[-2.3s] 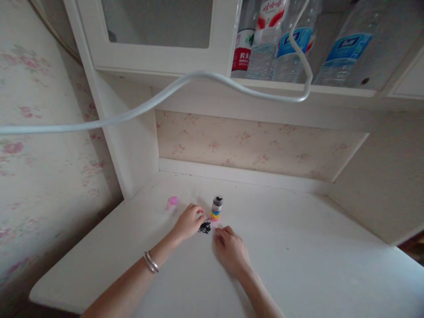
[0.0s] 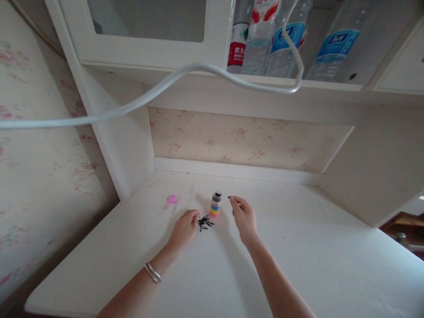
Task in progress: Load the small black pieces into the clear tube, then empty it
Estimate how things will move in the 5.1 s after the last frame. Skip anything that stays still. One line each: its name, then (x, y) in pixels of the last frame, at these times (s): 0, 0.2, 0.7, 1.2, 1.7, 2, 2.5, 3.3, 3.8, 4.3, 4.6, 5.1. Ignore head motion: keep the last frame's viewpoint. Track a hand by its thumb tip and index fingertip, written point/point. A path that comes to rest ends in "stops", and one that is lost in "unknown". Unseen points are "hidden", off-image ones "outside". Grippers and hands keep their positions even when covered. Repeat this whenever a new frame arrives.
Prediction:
small black elastic band: (229, 198) (219, 193) (216, 192) hidden hidden hidden hidden hidden hidden hidden hidden hidden
small black elastic band: hidden (195, 216) (198, 213) (211, 195) (218, 189) (219, 191) hidden hidden hidden hidden hidden hidden
left hand: (196, 215)/(201, 213) (196, 217)/(198, 212) (198, 214)/(200, 212) (208, 192)/(210, 193) (216, 187)/(219, 184) (217, 189)/(221, 185) (213, 188)/(219, 187) (200, 226)/(200, 228) (194, 219)/(195, 222) stops
right hand: (232, 198)/(228, 198) (224, 191)/(221, 192) (220, 191)/(219, 190) (229, 220)/(227, 221) (228, 223)/(225, 223) (229, 224)/(225, 225) (228, 225)/(224, 227) (219, 220)/(215, 222) (221, 190)/(218, 191) (220, 193)/(218, 188) stops

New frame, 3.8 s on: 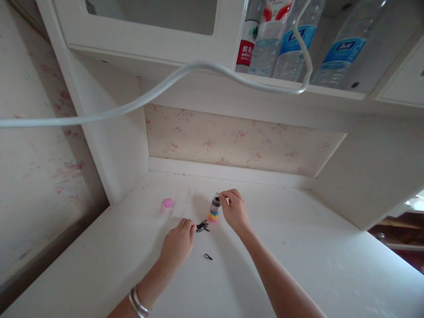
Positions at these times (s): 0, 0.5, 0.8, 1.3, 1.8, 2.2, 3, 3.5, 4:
left hand: (192, 226)/(193, 228) (195, 227)/(195, 230) (195, 227)/(196, 230) (194, 226)/(196, 229) (194, 226)/(196, 230) (196, 223)/(197, 227) (216, 194)/(217, 195) (214, 195)/(216, 196) (207, 202)/(220, 199)
right hand: (222, 195)/(219, 196) (221, 198)/(218, 192) (218, 198)/(216, 191) (218, 197)/(217, 190) (224, 194)/(223, 193) (220, 235)/(218, 235) (215, 251)/(212, 253) stops

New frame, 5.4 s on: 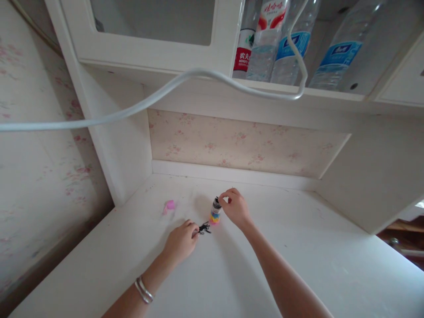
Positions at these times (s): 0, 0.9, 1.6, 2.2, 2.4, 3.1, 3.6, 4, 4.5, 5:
small black elastic band: hidden hidden hidden (206, 208) (216, 197) (219, 200) hidden hidden hidden hidden
left hand: (197, 235)/(199, 234) (195, 227)/(197, 231) (194, 224)/(196, 227) (204, 207)/(204, 206) (213, 197)/(214, 195) (219, 194)/(221, 196) (215, 193)/(216, 194) (205, 200)/(214, 195) (206, 203)/(218, 198) (208, 204)/(219, 201)
right hand: (221, 199)/(219, 199) (217, 199)/(216, 194) (231, 200)/(228, 198) (214, 235)/(210, 231) (215, 236)/(211, 234) stops

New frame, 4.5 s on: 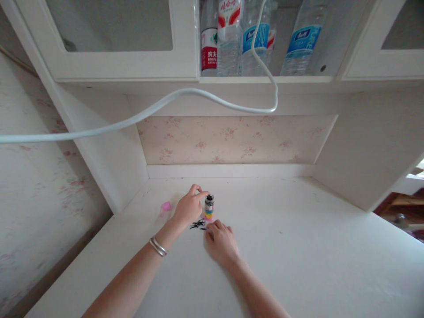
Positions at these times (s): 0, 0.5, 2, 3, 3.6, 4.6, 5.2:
small black elastic band: (203, 230) (203, 229) (202, 230) (213, 211) (210, 194) hidden hidden
left hand: (197, 200)/(209, 195) (199, 201)/(210, 197) (198, 196)/(210, 196) (196, 199)/(209, 197) (185, 223)/(191, 222) (186, 221)/(190, 218) (186, 220)/(191, 217)
right hand: (210, 232)/(207, 231) (210, 232)/(206, 231) (209, 232)/(205, 233) (218, 212)/(214, 216) (214, 195)/(211, 197) (210, 195)/(209, 188) (210, 196)/(209, 189)

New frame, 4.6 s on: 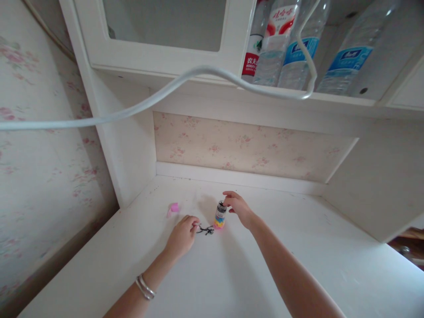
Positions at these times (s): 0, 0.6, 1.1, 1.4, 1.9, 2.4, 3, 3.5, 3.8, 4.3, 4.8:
small black elastic band: hidden hidden (202, 226) (202, 225) (222, 204) (228, 203) hidden hidden hidden hidden hidden
left hand: (196, 226)/(199, 224) (196, 226)/(201, 223) (199, 226)/(202, 226) (198, 225)/(202, 224) (218, 203)/(220, 204) (225, 201)/(225, 202) (214, 208)/(227, 207) (215, 205)/(226, 204) (215, 208)/(227, 207) (213, 210)/(225, 209) (212, 209)/(225, 205)
right hand: (225, 203)/(222, 195) (224, 204)/(222, 196) (223, 203)/(221, 196) (224, 201)/(222, 196) (241, 218)/(237, 219) (244, 229)/(239, 229) (242, 229)/(238, 231) (238, 234)/(234, 238) (224, 241)/(219, 239) (214, 236)/(211, 235) (217, 235)/(212, 240)

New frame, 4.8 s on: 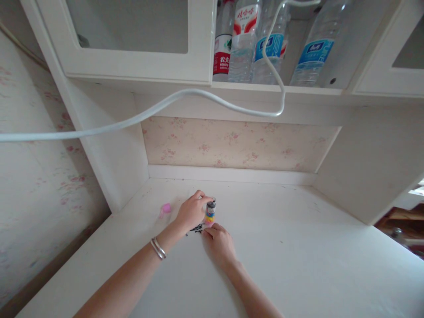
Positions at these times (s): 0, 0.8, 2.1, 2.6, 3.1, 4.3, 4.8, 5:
small black elastic band: hidden (206, 232) (218, 199) (211, 200) (210, 200) (222, 216) (231, 220) (231, 220)
small black elastic band: (187, 235) (187, 235) (187, 235) (187, 235) (186, 233) (192, 218) (212, 197) (214, 199)
left hand: (200, 207)/(213, 202) (198, 203)/(211, 198) (197, 205)/(210, 200) (181, 214)/(193, 211) (181, 234)/(186, 232) (187, 218)/(189, 219) (209, 196)/(212, 196) (211, 197)/(215, 198)
right hand: (207, 232)/(203, 237) (211, 229)/(207, 233) (223, 198)/(219, 200) (213, 199)/(211, 201) (213, 201)/(209, 204) (220, 199)/(220, 203) (233, 222)/(231, 218) (233, 223)/(230, 223)

